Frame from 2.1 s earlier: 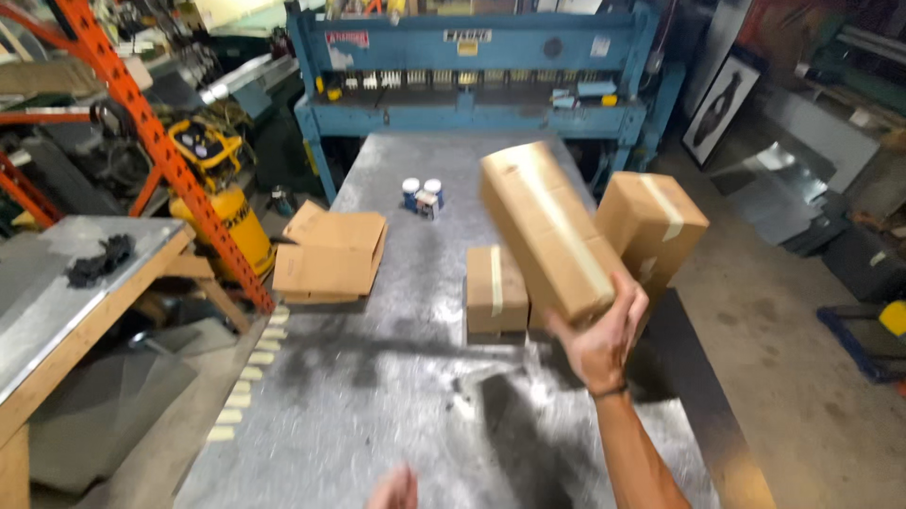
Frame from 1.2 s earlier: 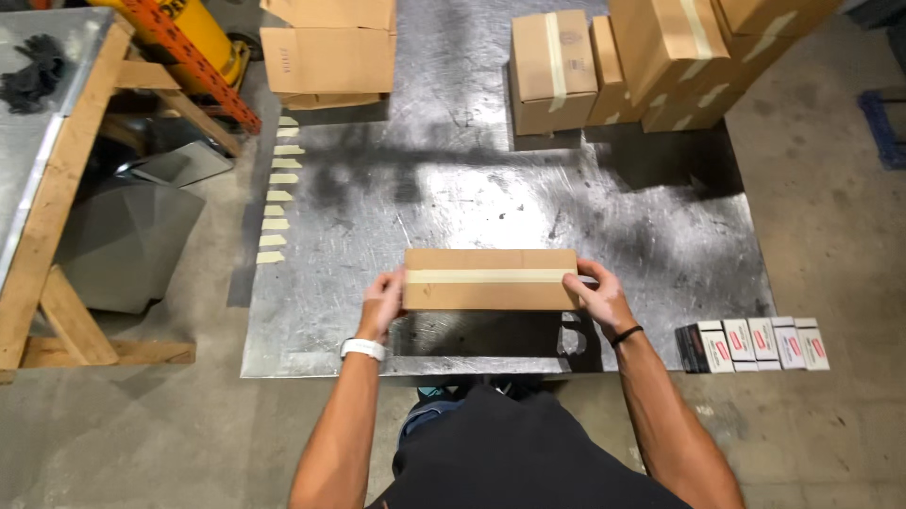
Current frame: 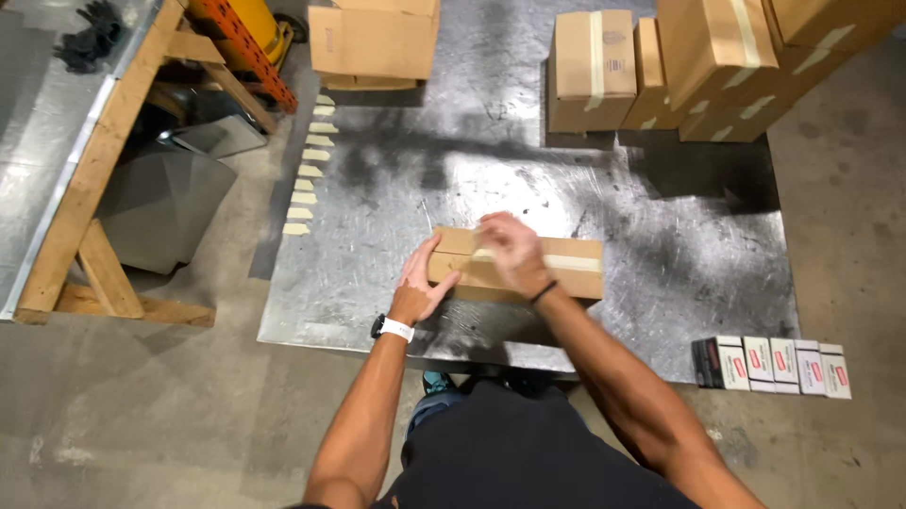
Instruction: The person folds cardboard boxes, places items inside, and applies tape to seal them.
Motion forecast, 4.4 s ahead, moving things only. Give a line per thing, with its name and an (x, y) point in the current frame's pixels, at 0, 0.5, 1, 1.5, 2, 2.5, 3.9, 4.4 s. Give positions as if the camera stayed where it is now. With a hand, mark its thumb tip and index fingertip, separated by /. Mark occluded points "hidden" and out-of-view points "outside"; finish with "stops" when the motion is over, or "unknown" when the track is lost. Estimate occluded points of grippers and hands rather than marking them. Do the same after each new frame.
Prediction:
long cardboard box: (515, 266) (516, 269) (496, 253) stops
masking tape strip: (527, 260) (777, 297) (521, 284) (238, 256) (226, 245) (297, 253) (287, 240) (289, 246)
left hand: (460, 277)/(439, 235) (464, 275)/(442, 240) (541, 309)/(536, 302) (258, 296)/(268, 274) (206, 252)/(213, 259) (292, 256)/(298, 262) (277, 244)/(271, 241) (294, 239)/(290, 246)
right hand: (480, 238)/(477, 231) outside (520, 281)/(518, 276) (248, 243)/(253, 230) (273, 237)/(284, 238) (306, 242)/(323, 249) (312, 241)/(328, 235) (301, 243)/(312, 244)

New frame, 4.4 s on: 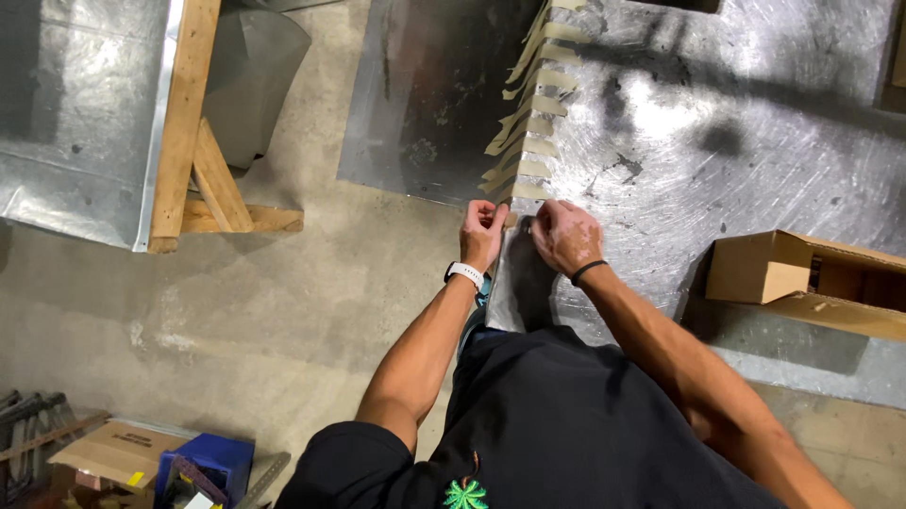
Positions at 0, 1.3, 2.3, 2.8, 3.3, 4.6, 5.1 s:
long cardboard box: (813, 283) (813, 283) (864, 289) (874, 305) (824, 284) (776, 258) (743, 234)
small black and white clip box: hidden hidden (846, 298) (846, 298) (846, 298) outside outside
left hand: (506, 206)/(492, 210) (506, 215)/(476, 200) (825, 324)/(868, 257) (857, 312)/(792, 253) (791, 216)/(738, 231) (777, 213)/(738, 246) (746, 201)/(704, 233)
right hand: (531, 221)/(542, 221) (561, 241)/(582, 257) outside outside (885, 336)/outside outside outside

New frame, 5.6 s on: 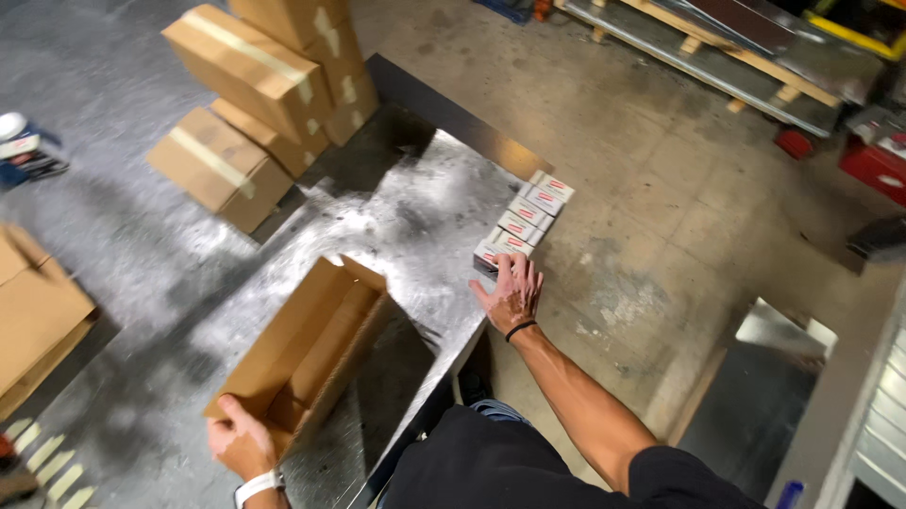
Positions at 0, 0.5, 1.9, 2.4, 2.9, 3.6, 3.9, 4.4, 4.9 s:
long cardboard box: (302, 356) (366, 377) (330, 345) (326, 346) (327, 344) (315, 347) (297, 365) (311, 351) (316, 355)
masking tape strip: hidden hidden (294, 359) (289, 363) (295, 359) (295, 351) (267, 362) (341, 151) (225, 474)
left hand: (222, 397)/(240, 423) (279, 423)/(271, 432) (242, 446)/(231, 447) (233, 451)/(217, 449) (230, 442)/(230, 445) (234, 444)/(174, 428) (259, 433)/(212, 412) (262, 422)/(207, 409) (230, 418)/(219, 413)
right hand: (474, 283)/(493, 264) (352, 286)/(369, 281) (364, 298)/(379, 280) (362, 300)/(377, 281) (362, 299)/(375, 280) (250, 418)/(245, 418) (259, 354)/(252, 349) (375, 78)/(376, 73) (157, 433)/(154, 434)

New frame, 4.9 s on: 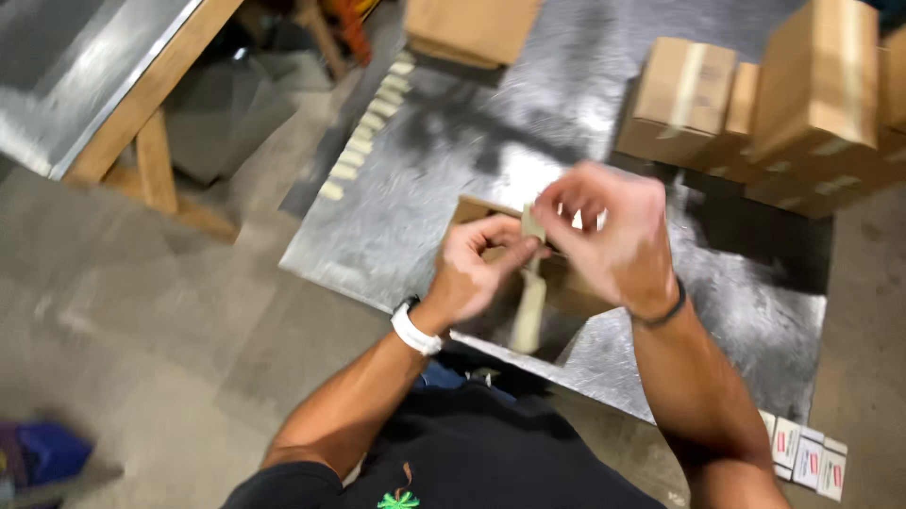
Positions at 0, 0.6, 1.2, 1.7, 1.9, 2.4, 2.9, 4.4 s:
long cardboard box: (531, 262) (531, 262) (531, 262) (531, 262) (531, 262) (531, 262) (531, 262) (559, 272)
masking tape strip: (531, 276) (292, 216) (313, 210) (328, 212) stops
left hand: (547, 248)/(548, 237) (277, 229)/(282, 229) (320, 208)/(323, 215) (336, 214)/(340, 222) (336, 222)/(337, 218) (341, 223)/(324, 218) (355, 204)/(323, 152) (542, 346)/(536, 322)
right hand: (537, 203)/(544, 205) (302, 227)/(312, 230) (320, 212)/(339, 220) (330, 213)/(348, 222) (321, 210)/(353, 218) (349, 216)/(394, 229) (402, 279)/(402, 281) (558, 315)/(563, 315)

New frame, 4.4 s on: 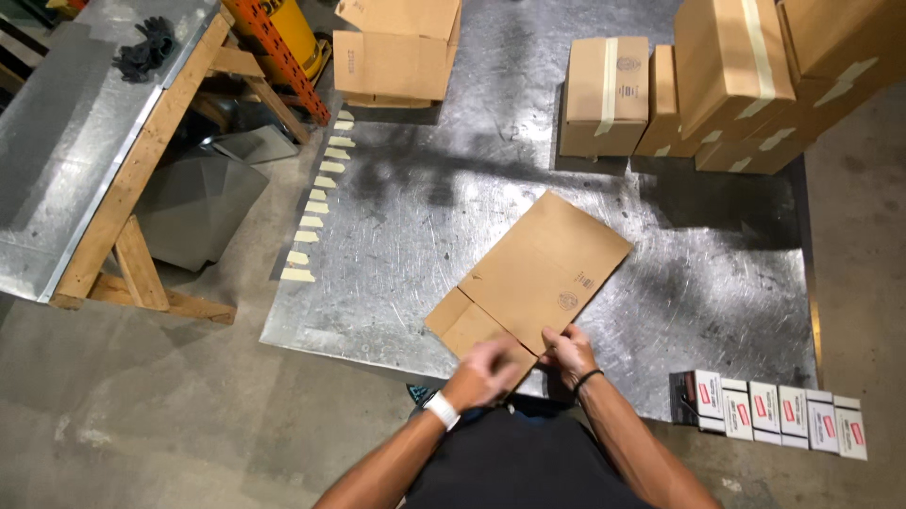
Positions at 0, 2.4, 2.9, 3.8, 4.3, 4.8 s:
long cardboard box: (529, 287) (402, 42) stops
small cardboard box: (604, 95) (611, 98) (608, 114) (521, 327) (513, 311) (511, 311)
masking tape strip: (609, 85) (615, 65) (617, 88) (521, 318) (514, 308) (514, 306)
left hand: (524, 366)/(514, 343) (371, 248)/(379, 257) unknown
right hand: (544, 327)/(550, 326) (559, 115)/(638, 87) (568, 135)/(619, 128) (575, 320)/(586, 311) (602, 299)/(585, 306) (573, 339)/(575, 341)

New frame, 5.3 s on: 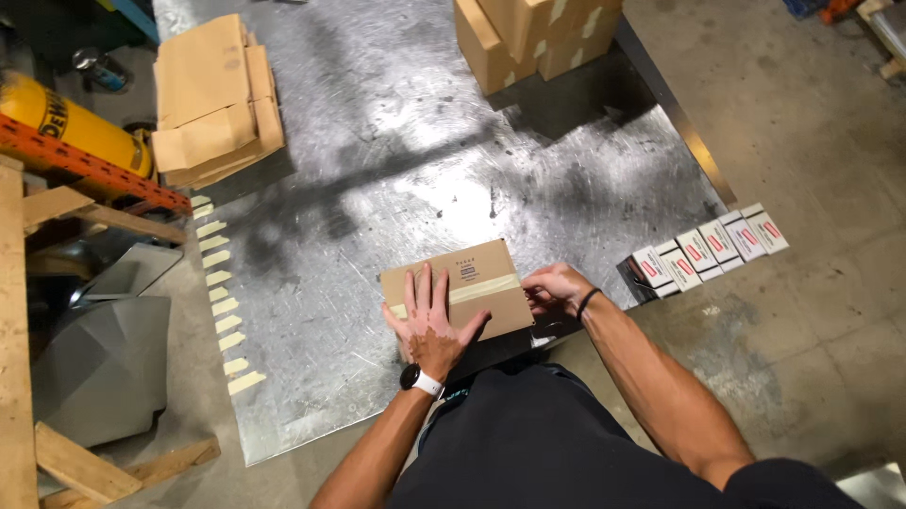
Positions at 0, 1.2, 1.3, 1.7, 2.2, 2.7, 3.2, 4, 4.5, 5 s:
small cardboard box: (456, 297) (456, 291) (457, 290) (457, 291) (461, 290) (457, 295) (452, 316) (463, 312) (481, 294) (481, 294)
masking tape strip: (459, 294) (457, 292) (458, 292) (457, 294) (453, 298) (469, 290) (418, 282) (186, 416) (181, 459) (186, 477)
left hand: (486, 310)/(448, 273) (483, 309)/(446, 273) (483, 308)/(448, 272) (484, 310)/(448, 277) (486, 311)/(449, 277) (490, 308)/(449, 276) (413, 295)/(413, 271) (199, 405)/(212, 382) (196, 460)/(184, 444) (213, 493)/(173, 450)
right hand: (515, 287)/(519, 290) (513, 288)/(511, 284) (512, 292)/(512, 292) (516, 292)/(515, 290) (514, 291)/(515, 295) (516, 263)/(522, 274) (437, 275)/(431, 273) (378, 343)/(384, 303) (166, 457)/(181, 444) (173, 478)/(179, 464)

